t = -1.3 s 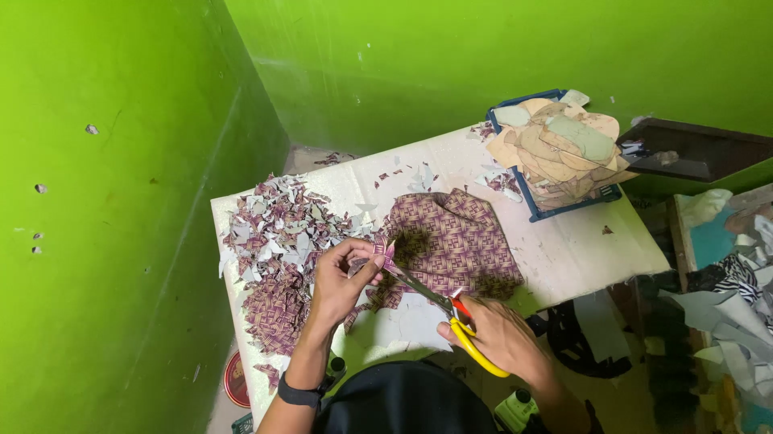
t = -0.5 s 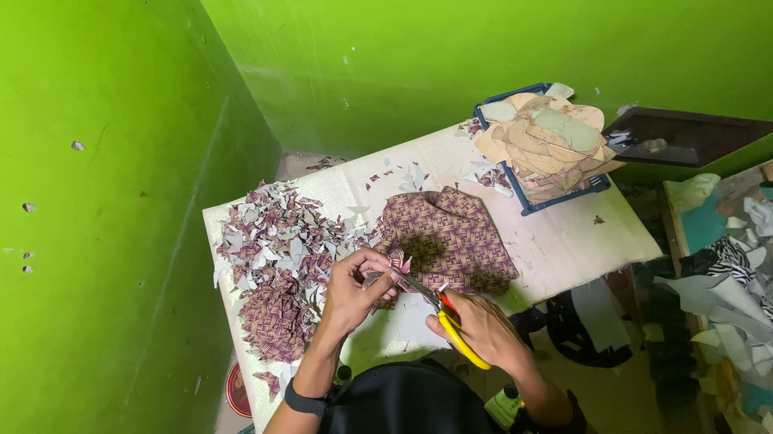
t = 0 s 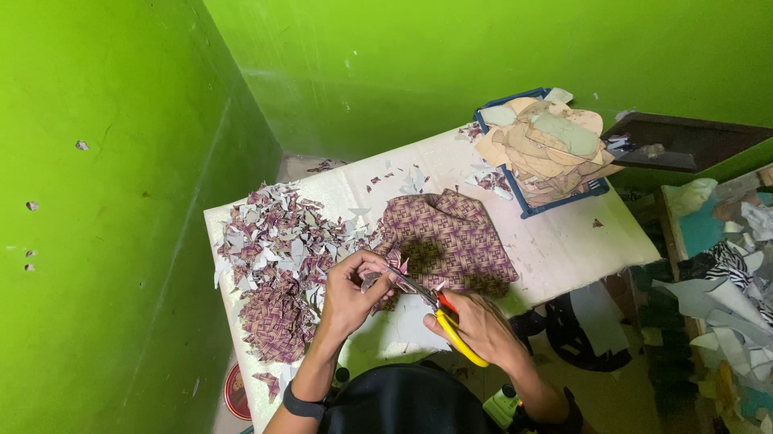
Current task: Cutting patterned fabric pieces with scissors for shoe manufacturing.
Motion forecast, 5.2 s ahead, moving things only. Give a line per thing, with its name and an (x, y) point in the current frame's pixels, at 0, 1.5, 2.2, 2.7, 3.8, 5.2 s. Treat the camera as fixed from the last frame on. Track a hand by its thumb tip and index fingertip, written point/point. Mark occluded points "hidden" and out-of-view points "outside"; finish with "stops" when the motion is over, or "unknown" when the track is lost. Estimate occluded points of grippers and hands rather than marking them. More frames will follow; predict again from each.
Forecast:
scissors with red and yellow handles: (435, 303) (431, 298) (462, 288) (496, 251) stops
small patterned fabric cutout: (391, 266) (398, 254) (455, 261) (441, 236) (425, 313) (245, 331)
left hand: (393, 277)/(389, 269) (402, 266)/(402, 260) (452, 255)/(453, 254) (452, 236)/(449, 237) (429, 323)/(427, 327) (229, 337)/(230, 336)
right hand: (427, 318)/(454, 318) (424, 306)/(438, 317) (456, 293)/(472, 303) (506, 264)/(513, 253) (435, 327)/(426, 318) (252, 320)/(254, 314)

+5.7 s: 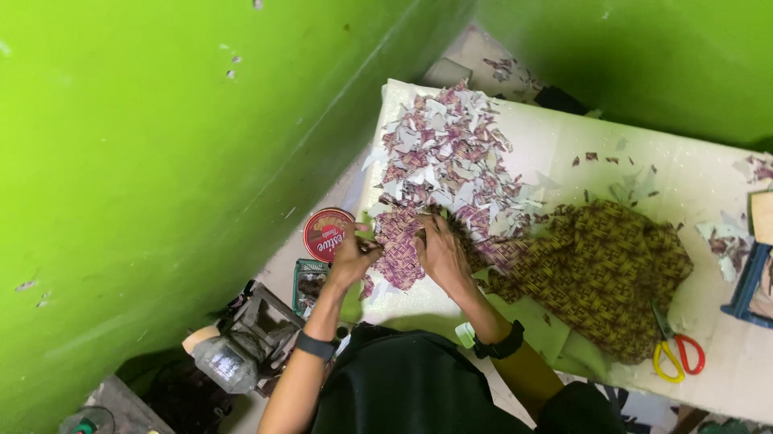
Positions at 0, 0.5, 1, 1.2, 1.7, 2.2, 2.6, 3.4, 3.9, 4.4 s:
scissors with red and yellow handles: (668, 339) (668, 339) (668, 339) (668, 339) (668, 339) (669, 337) (671, 334) (695, 350) (717, 348) (715, 345)
purple patterned fabric sheet: (604, 271) (604, 271) (604, 271) (604, 271) (604, 271) (604, 271) (604, 271) (597, 277) (608, 270) (580, 266)
pink curved pattern template: (382, 292) (383, 295) (434, 398) (472, 418) (562, 393) (631, 358) (645, 338) (658, 359) (675, 366) (676, 367)
left hand: (381, 253)/(369, 231) (369, 282)/(379, 283) (423, 387)/(431, 386) (459, 407)/(464, 406) (556, 382)/(556, 380) (625, 354)/(617, 351) (635, 333)/(630, 331) (611, 349)/(629, 318) (611, 277)/(609, 268) (599, 304)/(552, 274)
right hand: (417, 238)/(422, 219) (386, 312)/(386, 293) (454, 416)/(446, 408) outside/(511, 433) (638, 413)/(643, 409) (664, 362)/(683, 349) (669, 351)/(692, 348) (662, 364)/(676, 366) (685, 362)/(689, 355) (686, 364)/(690, 355)

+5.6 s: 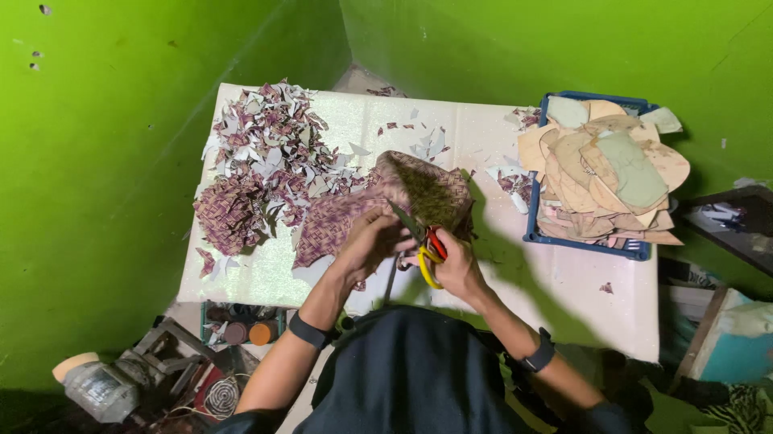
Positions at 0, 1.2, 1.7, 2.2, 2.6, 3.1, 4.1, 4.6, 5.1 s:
scissors with red and yellow handles: (422, 242) (504, 157) (575, 187) (567, 219) (585, 212) (422, 208) (394, 203) (400, 205) (391, 214)
purple patterned fabric sheet: (399, 205) (398, 212) (434, 218) (446, 216) (442, 218) (431, 217) (446, 216) stops
pink curved pattern template: (405, 245) hidden hidden hidden (549, 244) (486, 243) (391, 240) (381, 230) (374, 234)
left hand: (395, 217)/(395, 217) (389, 289)/(375, 293) (332, 205)/(345, 198) (358, 208)/(362, 210) (360, 211)/(371, 207) (384, 238)/(382, 219) (366, 230)/(386, 233) (389, 243)/(380, 231) (376, 259)/(379, 233)
right hand: (417, 260)/(430, 248) (465, 188)/(476, 175) (534, 207)/(547, 198) (556, 243)/(566, 228) (579, 233)/(602, 216) (430, 238)/(430, 220) (404, 229)/(400, 214) (404, 232)/(402, 219) (394, 245)/(395, 231)

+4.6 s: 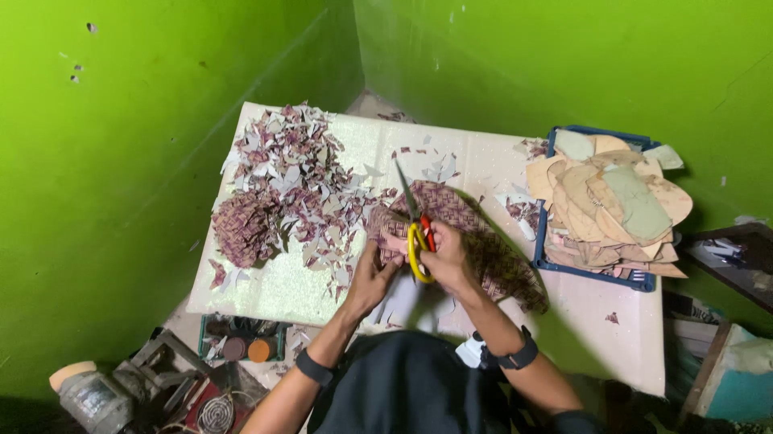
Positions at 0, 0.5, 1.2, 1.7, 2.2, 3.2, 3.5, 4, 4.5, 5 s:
scissors with red and yellow handles: (415, 222) (409, 230) (413, 246) (439, 238) (443, 248) (442, 240) (448, 241) (442, 242) (446, 250) (425, 298)
purple patterned fabric sheet: (457, 235) (453, 238) (424, 232) (420, 226) (406, 230) (413, 218) (414, 218) (413, 220) (416, 220) (417, 226)
pink curved pattern template: (394, 245) (386, 248) (366, 235) (374, 236) (372, 248) (382, 247) (384, 252) (379, 250) (387, 246) (376, 222)
left hand: (401, 258)/(392, 246) (388, 273)/(391, 247) (361, 236)/(372, 225) (364, 239)/(372, 228) (333, 220)/(351, 206) (375, 241)/(380, 234) (376, 247)/(381, 239) (376, 259)/(379, 250) (382, 256)/(383, 245) (380, 232)/(380, 219)
right hand: (416, 248)/(415, 235) (405, 260)/(406, 247) (392, 259)/(399, 256) (390, 243)/(413, 240) (393, 251)/(417, 251) (405, 254)/(420, 252) (406, 251)/(423, 253) (404, 253)/(423, 255) (415, 256)/(427, 259) (409, 304)/(419, 305)

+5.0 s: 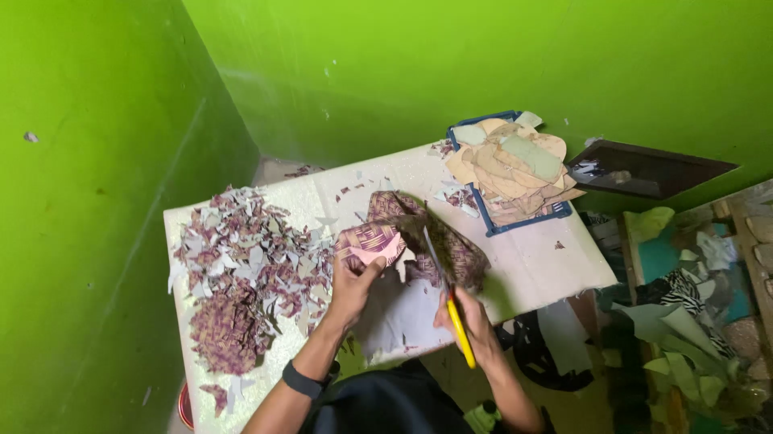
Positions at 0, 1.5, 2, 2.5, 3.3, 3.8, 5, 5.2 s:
scissors with red and yellow handles: (448, 295) (417, 300) (419, 300) (426, 309) (450, 317) (473, 308) (468, 288) (470, 285)
purple patterned fabric sheet: (413, 241) (423, 246) (421, 244) (418, 246) (422, 250) (435, 247) (436, 230) (446, 226)
pink curved pattern template: (377, 253) (383, 271) (382, 269) (378, 272) (387, 295) (407, 294) (426, 283) (435, 273)
left hand: (385, 260)/(379, 249) (390, 277)/(387, 276) (388, 275)/(379, 269) (378, 278)/(374, 272) (383, 298)/(383, 264) (399, 296)/(412, 273) (415, 291)/(411, 254) (429, 280)/(428, 250)
right hand: (439, 306)/(444, 305) (427, 305)/(409, 331) (432, 302)/(418, 338) (438, 317)/(430, 350) (467, 321)/(461, 350) (500, 319)/(486, 330) (484, 298)/(488, 298) (490, 302)/(487, 296)

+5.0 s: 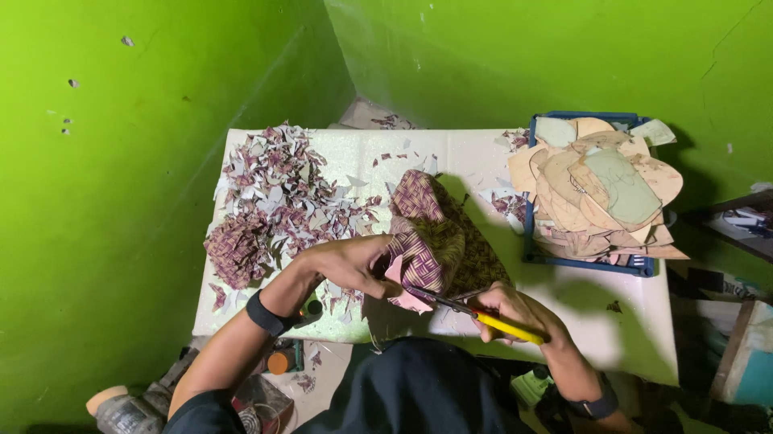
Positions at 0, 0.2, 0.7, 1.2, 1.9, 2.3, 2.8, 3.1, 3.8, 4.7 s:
scissors with red and yellow handles: (465, 310) (466, 308) (463, 304) (460, 305) (455, 298) (450, 291) (449, 293) (458, 299) (452, 301) (440, 284)
pink curved pattern template: (405, 293) (410, 288) (414, 284) (421, 283) (441, 283) (441, 281) (440, 286) (433, 293) (422, 305) (417, 293)
left hand: (385, 298)/(404, 256) (394, 295)/(416, 259) (405, 297)/(427, 254) (413, 298)/(426, 253) (431, 293)/(437, 262) (436, 289)/(438, 259) (433, 295)/(436, 261) (422, 300)/(427, 265) (413, 316)/(421, 304) (407, 300)/(430, 271)
right hand: (476, 329)/(484, 330) (480, 335)/(482, 327) (467, 327)/(473, 324) (465, 324)/(466, 323) (464, 325)/(461, 322) (475, 319)/(458, 323) (469, 313)/(450, 309) (480, 318)/(453, 315) (474, 315)/(455, 314) (475, 294)/(439, 312)

